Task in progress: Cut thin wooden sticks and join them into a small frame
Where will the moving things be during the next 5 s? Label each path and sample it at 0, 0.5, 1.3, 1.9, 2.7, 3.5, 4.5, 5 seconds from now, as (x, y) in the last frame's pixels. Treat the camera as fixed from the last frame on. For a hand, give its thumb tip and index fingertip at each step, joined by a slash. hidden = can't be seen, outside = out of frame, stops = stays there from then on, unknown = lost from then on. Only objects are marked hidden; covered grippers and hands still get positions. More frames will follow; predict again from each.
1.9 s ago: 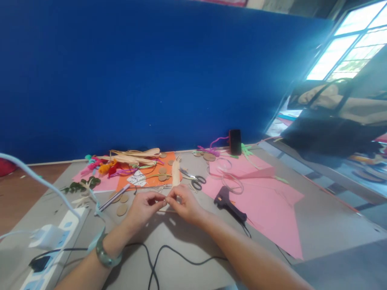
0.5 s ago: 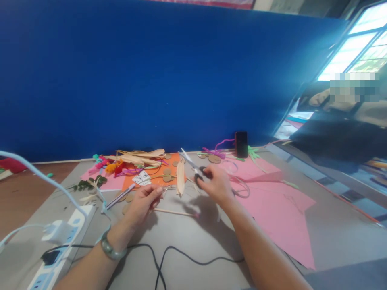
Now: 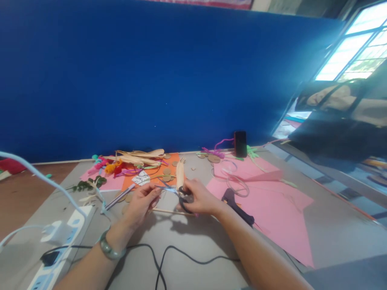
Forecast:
black-handled scissors: (177, 193) (175, 194) (175, 194) (178, 188) (190, 176) (175, 197) (197, 173) (198, 184)
small pale wooden strip: (160, 190) (161, 191) (161, 190) (162, 191) (164, 193) (165, 197) (164, 193) (164, 194)
left hand: (161, 188)/(159, 191) (162, 190)/(161, 191) (162, 190)/(161, 193) (163, 191)/(161, 194) (163, 191)/(161, 193) (164, 194)/(162, 198) (164, 192)/(161, 194) (167, 194)/(164, 189)
right hand: (179, 208)/(188, 196) (179, 209)/(187, 198) (178, 209)/(188, 198) (181, 194)/(190, 193) (187, 185)/(194, 184) (179, 209)/(186, 199) (199, 179)/(203, 179) (206, 187)/(206, 183)

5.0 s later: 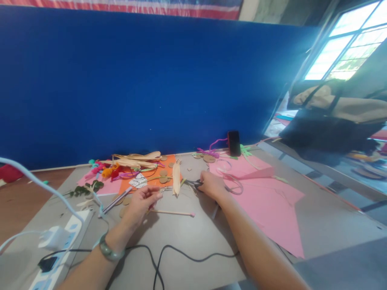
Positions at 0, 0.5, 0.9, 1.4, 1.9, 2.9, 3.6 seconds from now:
thin wooden stick with pink tip: (173, 213) (173, 213) (173, 213) (173, 213) (173, 213) (158, 212) (158, 212)
small pale wooden strip: (160, 194) (163, 195) (166, 198) (167, 200) (166, 196) (144, 208) (146, 208)
left hand: (163, 194)/(160, 190) (165, 196)/(163, 195) (168, 201)/(167, 201) (168, 201)/(166, 208) (168, 199)/(165, 206) (136, 209)/(139, 206) (136, 207)/(140, 205)
right hand: (201, 187)/(201, 182) (182, 184)/(181, 181) (168, 198)/(168, 199) (169, 195)/(173, 200) (168, 196)/(169, 197) (168, 213)/(168, 215) (170, 212)/(170, 216)

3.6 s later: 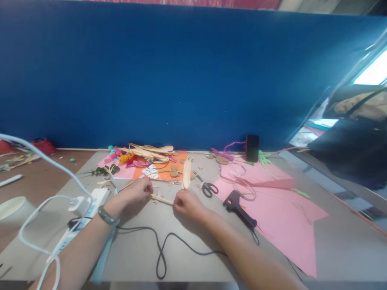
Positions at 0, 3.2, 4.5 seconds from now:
thin wooden stick with pink tip: (167, 202) (180, 197) (180, 197)
small pale wooden strip: (155, 197) (163, 191) (167, 190)
left hand: (147, 194)/(151, 193) (161, 192)/(160, 192) (165, 188)/(162, 189)
right hand: (178, 204)/(178, 208) (172, 185)/(175, 186) (171, 185)/(173, 187)

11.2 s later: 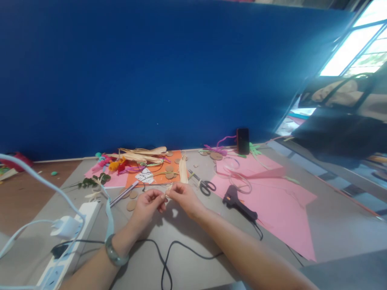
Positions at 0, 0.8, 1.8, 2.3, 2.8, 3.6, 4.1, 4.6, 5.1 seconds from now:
black hot glue gun: (238, 204) (238, 204) (238, 204) (238, 204) (238, 204) (233, 198) (224, 186) (186, 180) (181, 189)
small pale wooden strip: (167, 194) (167, 194) (167, 195) (167, 193) (166, 194) (163, 188) (162, 186) (157, 184) (160, 184)
left hand: (166, 194)/(165, 199) (165, 194)/(165, 197) (166, 195)/(165, 198) (165, 195)/(165, 198) (164, 197)/(163, 199) (161, 194)/(159, 198) (159, 192)/(157, 196) (156, 189)/(155, 192) (158, 189)/(156, 193)
right hand: (167, 191)/(172, 195) (167, 190)/(173, 195) (166, 191)/(173, 196) (171, 184)/(171, 192) (167, 190)/(169, 196) (239, 207)/(238, 199) (219, 197)/(221, 199) (185, 192)/(185, 193) (179, 199)/(177, 196)

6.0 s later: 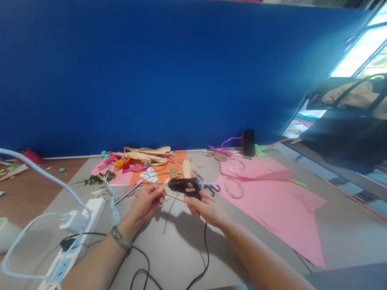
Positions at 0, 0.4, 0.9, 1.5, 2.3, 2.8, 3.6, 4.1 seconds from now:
right hand: (186, 197)/(193, 208) (186, 198)/(194, 209) (187, 199)/(195, 211) (186, 200)/(193, 210) (185, 202)/(186, 204) stops

